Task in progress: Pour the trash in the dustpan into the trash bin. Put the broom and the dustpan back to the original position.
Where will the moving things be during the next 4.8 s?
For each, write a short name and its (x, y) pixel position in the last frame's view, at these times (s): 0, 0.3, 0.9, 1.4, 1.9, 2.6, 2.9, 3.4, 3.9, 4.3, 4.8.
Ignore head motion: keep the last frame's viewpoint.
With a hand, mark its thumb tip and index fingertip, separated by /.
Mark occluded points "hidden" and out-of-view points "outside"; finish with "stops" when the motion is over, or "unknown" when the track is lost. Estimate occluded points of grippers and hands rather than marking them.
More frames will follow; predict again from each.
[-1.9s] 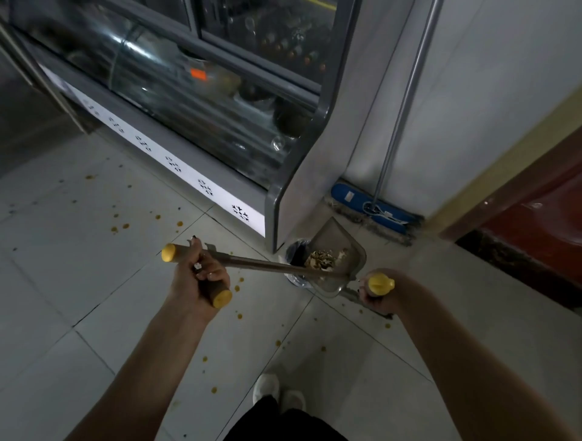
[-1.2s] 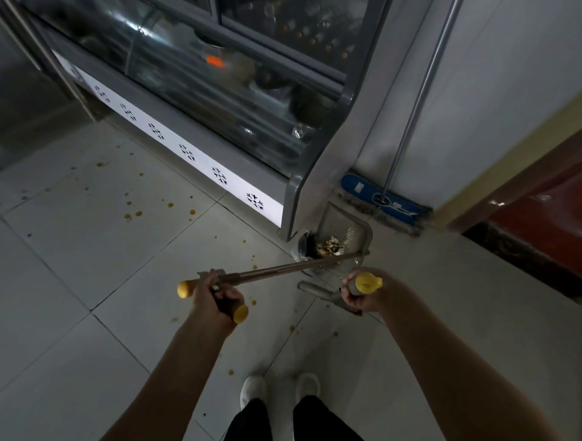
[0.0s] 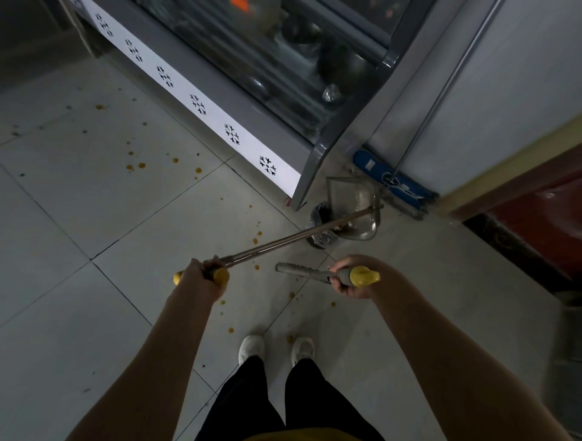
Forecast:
long-handled dustpan: (348, 215) (349, 218) (349, 216) (356, 214) (361, 218) (406, 210) (468, 220) outside outside outside outside
broom with yellow-tipped handle: (342, 276) (340, 274) (340, 270) (353, 263) (358, 267) (410, 264) (482, 260) outside outside outside outside
left hand: (199, 253)/(209, 257) (200, 251)/(211, 256) (205, 236)/(216, 240) (206, 229)/(220, 238) (215, 225)/(233, 235) (323, 160)/(321, 167) (396, 145)/(398, 151) (552, 123)/(571, 127) outside outside outside
right hand: (330, 273)/(331, 275) (331, 271)/(331, 272) (331, 269)/(331, 271) (336, 261)/(338, 263) (339, 262)/(342, 268) (378, 261)/(383, 262) (425, 250)/(435, 251) (509, 260)/(520, 263) (557, 263)/(568, 269) (577, 247)/(579, 250) outside

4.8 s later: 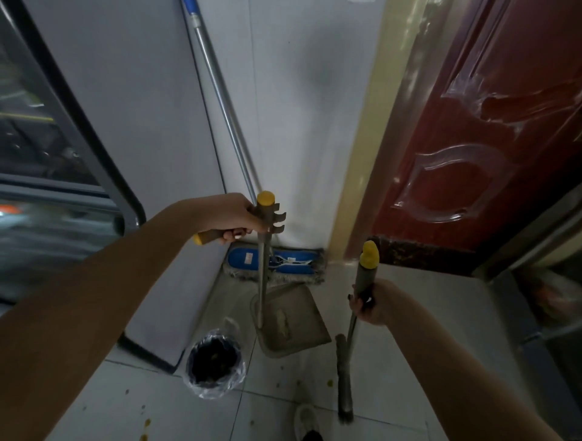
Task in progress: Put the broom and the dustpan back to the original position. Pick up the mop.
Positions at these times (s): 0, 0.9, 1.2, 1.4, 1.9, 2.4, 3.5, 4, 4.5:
long-handled dustpan: (284, 318) (250, 289) (242, 286) (240, 289) (236, 289) (230, 286) (138, 265) stops
broom with yellow-tipped handle: (353, 327) (293, 247) (268, 242) (256, 244) (217, 232) (215, 250) (163, 238) stops
left hand: (265, 229)/(251, 234) (222, 219)/(219, 213) (208, 219)/(206, 212) (193, 220)/(195, 214) (173, 234)/(175, 218) (164, 226)/(167, 204) (160, 186)/(162, 181) (194, 112)/(194, 98) (238, 71)/(239, 58)
right hand: (360, 289)/(354, 293) (298, 223)/(292, 220) (268, 218)/(264, 216) (251, 219)/(245, 217) (208, 216)/(205, 216) (185, 222)/(189, 231) (196, 194)/(200, 206) (227, 120)/(228, 124) (271, 73)/(270, 76)

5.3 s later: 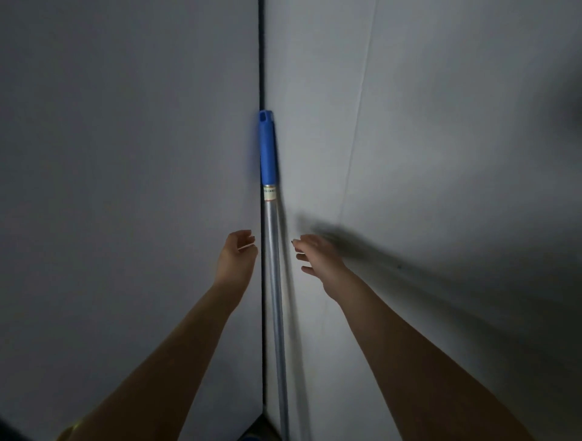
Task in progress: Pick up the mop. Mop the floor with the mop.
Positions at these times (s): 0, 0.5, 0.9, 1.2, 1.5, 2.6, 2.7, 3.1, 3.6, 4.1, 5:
blue flat mop: (276, 300) (274, 272) (278, 273) (287, 283) (304, 305) outside outside hidden hidden hidden hidden
left hand: (252, 247)/(250, 233) (271, 257)/(271, 248) (279, 260)/(287, 265) (287, 266)/(297, 274) (308, 266)/(320, 268) (495, 295)/(485, 308) (539, 332)/(517, 336) unknown
right hand: (291, 240)/(296, 237) (264, 222)/(271, 222) (259, 220)/(259, 231) (267, 222)/(277, 242) (289, 218)/(300, 243) (507, 177)/(538, 258) (568, 194)/outside unknown

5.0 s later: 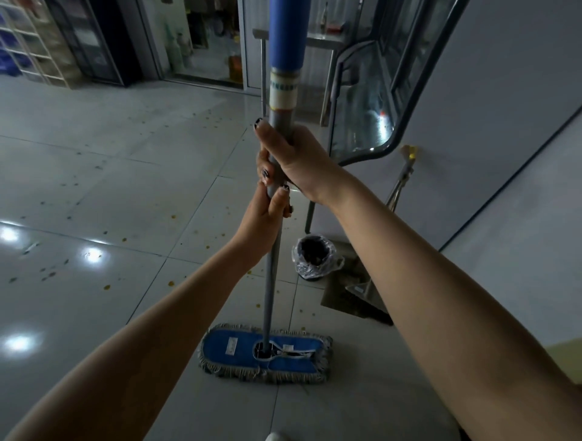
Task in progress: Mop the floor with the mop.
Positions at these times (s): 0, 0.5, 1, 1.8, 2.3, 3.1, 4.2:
blue flat mop: (266, 347) (264, 345) (300, 365) (408, 414) (339, 401) outside (433, 420)
left hand: (281, 186)/(285, 186) (301, 195)/(296, 200) (315, 212)/(334, 218) (396, 303)/(384, 314) (407, 339)/(406, 350) (442, 429)/(430, 436) outside
right hand: (252, 130)/(264, 159) (267, 145)/(281, 174) (334, 179)/(328, 199) (506, 342)/(449, 311) (456, 358)/(442, 355) outside outside

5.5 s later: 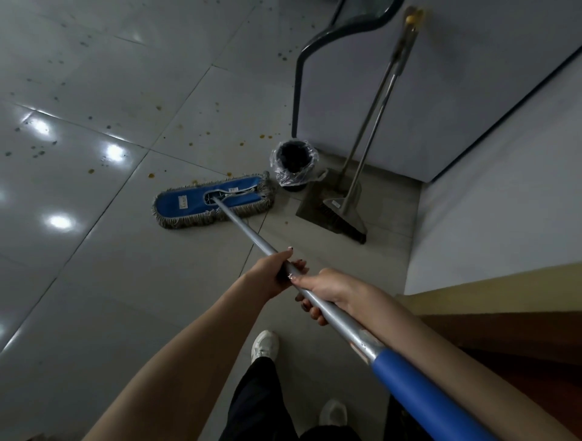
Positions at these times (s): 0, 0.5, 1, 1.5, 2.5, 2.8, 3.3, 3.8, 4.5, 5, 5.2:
blue flat mop: (215, 200) (289, 295) (307, 305) (275, 276) (110, 159) (100, 136) (101, 65) (78, 25) (63, 45) (48, 80) (52, 77)
right hand: (289, 276)/(300, 300) (378, 365)/(401, 399) (405, 387)/(438, 434) (362, 338)/(388, 377) (150, 204)/(144, 226) (125, 182)/(117, 200) (110, 114)/(99, 125) (75, 72)/(61, 71) (51, 114)/(34, 118) (27, 156)/(10, 163) (31, 143)/(8, 150)

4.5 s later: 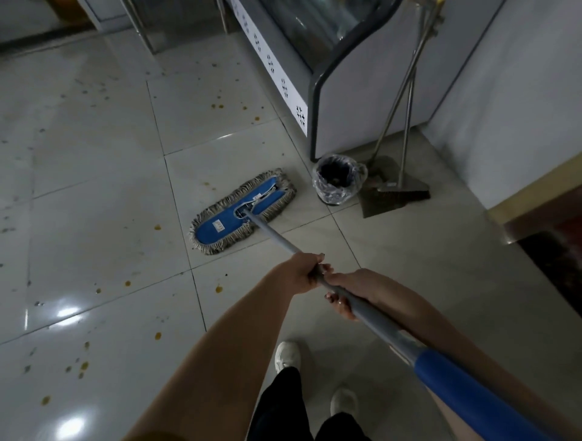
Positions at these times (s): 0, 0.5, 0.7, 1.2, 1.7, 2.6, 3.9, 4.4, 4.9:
blue flat mop: (244, 211) (283, 253) (277, 248) (236, 186) (216, 139) (206, 49) (201, 21) (207, 34) (175, 15)
left hand: (324, 259)/(324, 262) (365, 302)/(366, 305) (352, 296)/(352, 297) (294, 243)/(291, 243) (277, 186)/(275, 192) (255, 86)/(251, 87) (242, 68)/(239, 65) (250, 75)/(247, 72) (218, 45)/(214, 48)
right hand: (319, 281)/(330, 296) (365, 334)/(377, 352) (350, 321)/(360, 344) (280, 256)/(280, 271) (259, 192)/(258, 204) (243, 83)/(243, 86) (227, 54)/(229, 53) (241, 67)/(241, 67) (201, 39)/(200, 40)

